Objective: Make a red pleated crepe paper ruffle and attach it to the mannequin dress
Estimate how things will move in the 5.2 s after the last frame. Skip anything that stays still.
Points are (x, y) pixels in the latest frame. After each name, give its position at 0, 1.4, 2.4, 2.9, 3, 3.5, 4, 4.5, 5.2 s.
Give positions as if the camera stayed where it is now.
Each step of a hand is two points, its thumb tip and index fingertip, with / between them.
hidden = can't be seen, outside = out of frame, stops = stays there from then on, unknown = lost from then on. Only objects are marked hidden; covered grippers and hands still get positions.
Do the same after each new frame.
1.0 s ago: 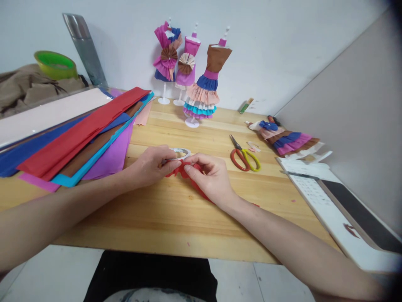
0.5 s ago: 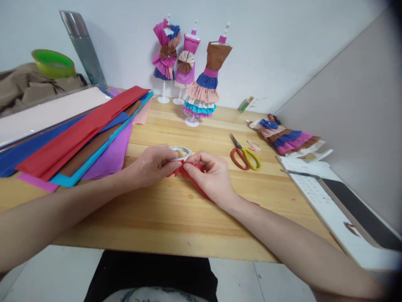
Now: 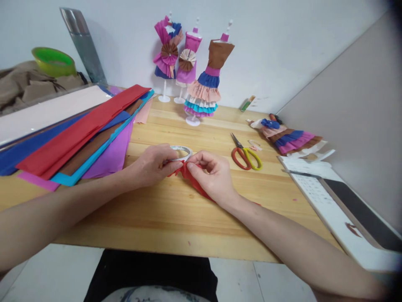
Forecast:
red crepe paper strip: (188, 174) (186, 166) (187, 173) (194, 180) (196, 180) (191, 168) (185, 168) (185, 171) (186, 175)
left hand: (178, 162)/(170, 172) (181, 159)/(173, 171) (179, 162)/(169, 172) (183, 165)/(170, 175) (182, 162)/(172, 173) (179, 155)/(177, 168) (177, 158)/(175, 169) (180, 164)/(177, 175) (181, 166)/(174, 177)
right hand: (188, 164)/(189, 169) (189, 160)/(192, 163) (185, 164)/(188, 169) (182, 165)/(191, 171) (183, 162)/(193, 169) (187, 156)/(197, 169) (188, 167)/(191, 167) (188, 167)/(192, 170) (182, 167)/(194, 168)

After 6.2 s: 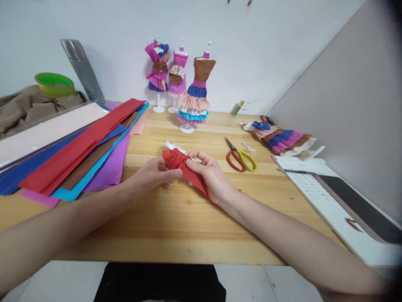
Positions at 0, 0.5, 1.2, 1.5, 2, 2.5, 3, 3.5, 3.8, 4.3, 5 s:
red crepe paper strip: (186, 168) (185, 167) (186, 170) (183, 178) (180, 173) (182, 175) (180, 176) (180, 176) (180, 176) (181, 183) (183, 177)
white double-sided tape roll: (176, 148) (173, 149) (174, 150) (172, 158) (172, 157) (172, 159) (172, 159) (173, 162) (174, 162) (173, 162) (174, 158)
left hand: (187, 174)/(182, 172) (187, 175)/(180, 173) (167, 186)/(157, 184) (171, 159)/(173, 154) (171, 166)/(165, 178) (171, 168)/(165, 179) (171, 167)/(165, 179) (173, 170)/(166, 181) (173, 171)/(166, 182) (176, 175)/(168, 183) (176, 169)/(168, 179)
right hand: (183, 159)/(190, 160) (184, 159)/(190, 162) (184, 159)/(188, 159) (177, 169)/(183, 167) (180, 172)/(179, 159) (189, 167)/(187, 171) (184, 170)/(185, 175) (182, 171)/(186, 174) (181, 170)/(187, 172) (184, 177)/(180, 176) (178, 175)/(174, 165)

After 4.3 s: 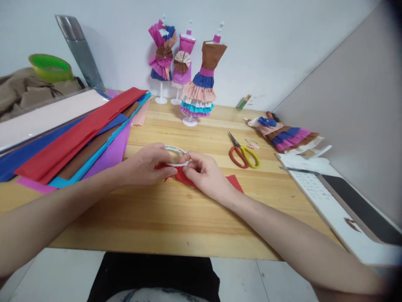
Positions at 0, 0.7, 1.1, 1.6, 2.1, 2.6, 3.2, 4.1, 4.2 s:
red crepe paper strip: (182, 176) (185, 170) (185, 163) (183, 125) (179, 109) (178, 109) (167, 108) (183, 118) (183, 120)
white double-sided tape roll: (175, 154) (175, 151) (167, 140) (178, 102) (184, 91) hidden hidden (175, 102) (177, 103)
left hand: (177, 168)/(169, 176) (178, 162)/(169, 172) (178, 156)/(168, 163) (179, 109)/(167, 129) (182, 96)/(170, 114) (178, 93)/(165, 111) (181, 89)/(166, 113) (175, 104)/(166, 118) (175, 107)/(168, 119)
right hand: (185, 170)/(181, 170) (180, 168)/(176, 158) (181, 164)/(178, 147) (188, 121)/(193, 125) (188, 107)/(201, 111) (199, 110)/(197, 111) (190, 111)/(177, 112) (188, 115)/(188, 118) (189, 116)/(190, 119)

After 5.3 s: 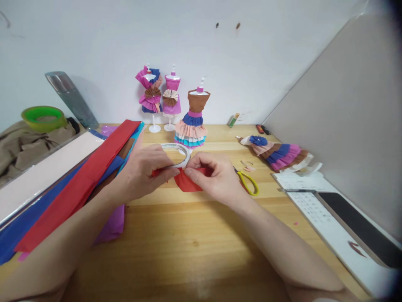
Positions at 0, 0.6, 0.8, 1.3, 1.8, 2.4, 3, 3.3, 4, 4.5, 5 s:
red crepe paper strip: (185, 180) (182, 179) (183, 179) (183, 178) (183, 167) (185, 161) (184, 161) (184, 160) (182, 161) (183, 159) (183, 172)
white double-sided tape roll: (175, 155) (175, 155) (174, 154) (175, 156) (180, 151) (178, 141) (177, 141) (178, 141) (178, 143) (179, 142) (181, 155)
left hand: (180, 167)/(169, 178) (179, 168)/(172, 176) (178, 168)/(170, 177) (180, 169)/(176, 177) (181, 167)/(177, 149) (191, 170)/(183, 179) (189, 170)/(181, 174) (187, 168)/(183, 166) (188, 169)/(179, 169) (173, 165)/(171, 167) (182, 165)/(180, 165)
right hand: (186, 168)/(190, 176) (185, 169)/(190, 177) (185, 171)/(186, 177) (184, 169)/(191, 177) (188, 161)/(182, 164) (191, 155)/(187, 158) (189, 156)/(186, 158) (190, 156)/(187, 157) (190, 157)/(184, 158) (191, 155)/(185, 157) (186, 164)/(181, 170)

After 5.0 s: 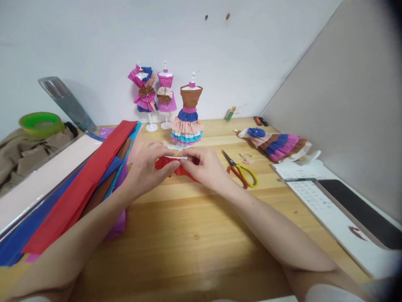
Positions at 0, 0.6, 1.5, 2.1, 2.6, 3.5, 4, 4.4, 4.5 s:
red crepe paper strip: (180, 169) (173, 174) (176, 167) (177, 167) (179, 165) (176, 167) stops
white double-sided tape roll: (176, 152) (177, 160) (171, 153) stops
left hand: (177, 161)/(176, 161) (174, 162)/(161, 175) (170, 158)/(166, 174) (170, 158)/(165, 174) (169, 157)/(164, 173) (170, 158)/(166, 173) (173, 160)/(169, 175) (174, 158)/(165, 173) (173, 158)/(165, 172)
right hand: (182, 161)/(178, 166) (179, 168)/(169, 164) (180, 162)/(180, 155) (188, 161)/(186, 161) (194, 157)/(190, 162) (181, 161)/(182, 164) (181, 161)/(185, 164) (181, 160)/(189, 162) (184, 160)/(188, 162)

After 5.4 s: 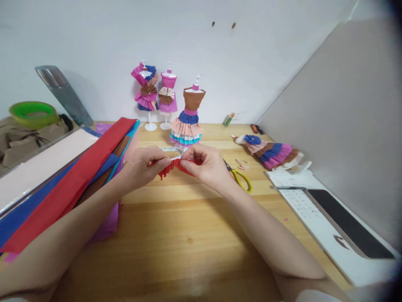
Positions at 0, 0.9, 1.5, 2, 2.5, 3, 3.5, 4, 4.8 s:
red crepe paper strip: (173, 166) (185, 153) (182, 156) (178, 165) (179, 179) (174, 184) (175, 170) (175, 167) (176, 166)
white double-sided tape roll: (171, 154) (170, 143) (169, 137) (175, 151) (174, 165) (172, 162) (170, 158) (170, 153) (170, 152)
right hand: (180, 162)/(183, 164) (188, 152)/(189, 151) (187, 153)/(185, 153) (188, 160)/(185, 164) (184, 173)/(179, 177) (180, 174)/(176, 178) (182, 167)/(181, 169) (178, 166)/(177, 168) (178, 162)/(181, 168)

